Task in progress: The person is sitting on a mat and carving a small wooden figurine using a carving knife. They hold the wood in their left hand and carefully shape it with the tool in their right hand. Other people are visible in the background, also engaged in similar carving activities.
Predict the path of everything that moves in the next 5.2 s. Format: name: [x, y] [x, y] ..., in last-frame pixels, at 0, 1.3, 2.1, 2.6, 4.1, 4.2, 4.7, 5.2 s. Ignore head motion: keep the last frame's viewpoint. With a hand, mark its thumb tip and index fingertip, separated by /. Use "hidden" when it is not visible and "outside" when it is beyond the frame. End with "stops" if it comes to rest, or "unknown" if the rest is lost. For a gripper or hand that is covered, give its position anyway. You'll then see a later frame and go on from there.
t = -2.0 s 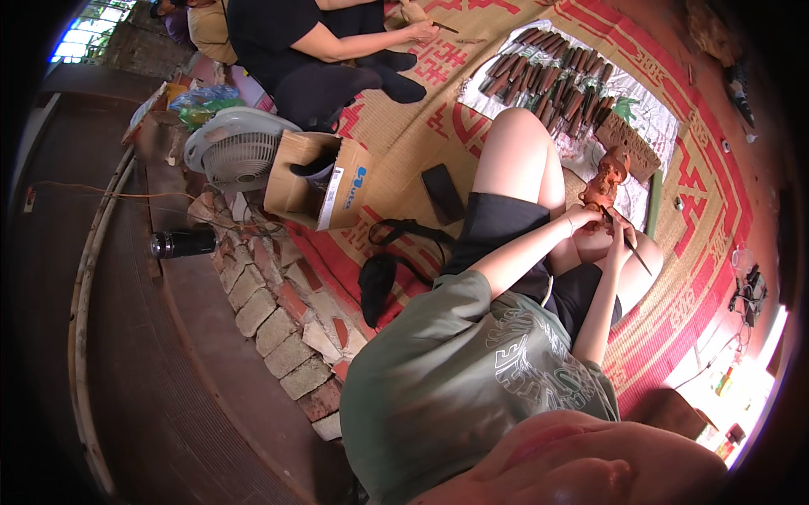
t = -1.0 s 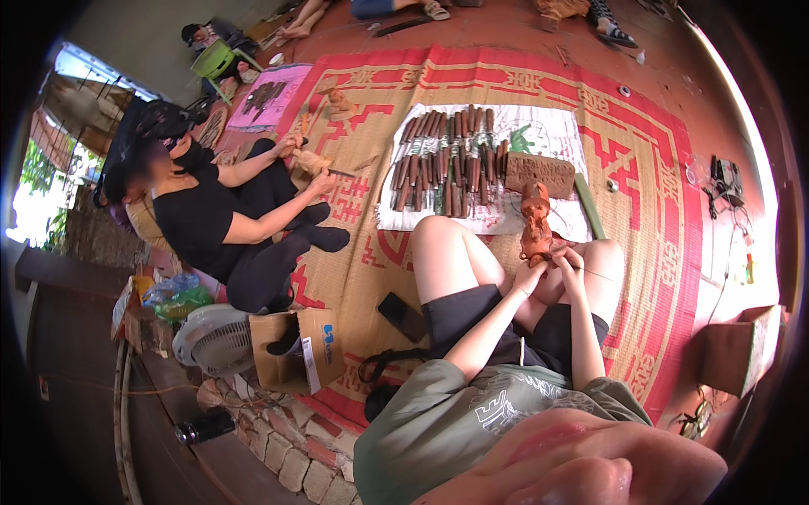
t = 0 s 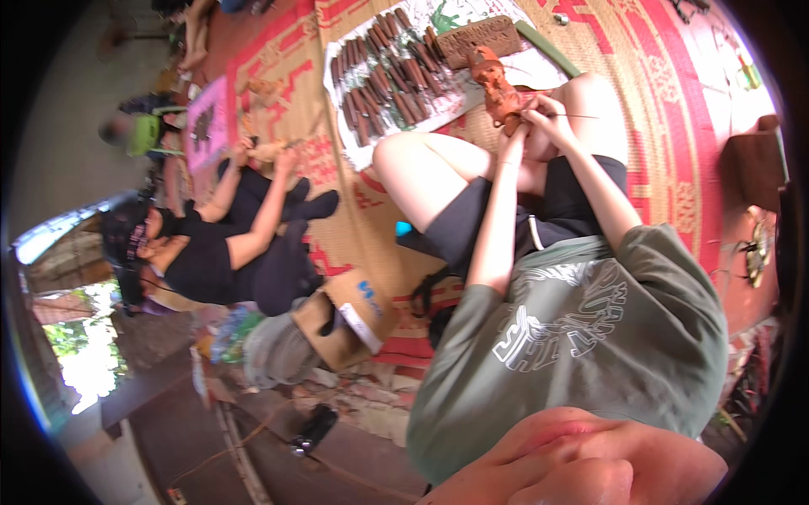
long dark carving knife: [556, 116] [550, 123] [541, 151] [539, 142] [531, 148] [533, 154] [534, 151] [528, 148]
left hand: [527, 125]/[525, 127] [537, 135]/[522, 139] [522, 134]/[516, 140] [525, 131]/[517, 135] [522, 132]/[514, 140] stops
right hand: [526, 111]/[529, 113] [520, 116]/[525, 116] [520, 137]/[526, 134] [520, 127]/[523, 128] [514, 137]/[518, 138] stops

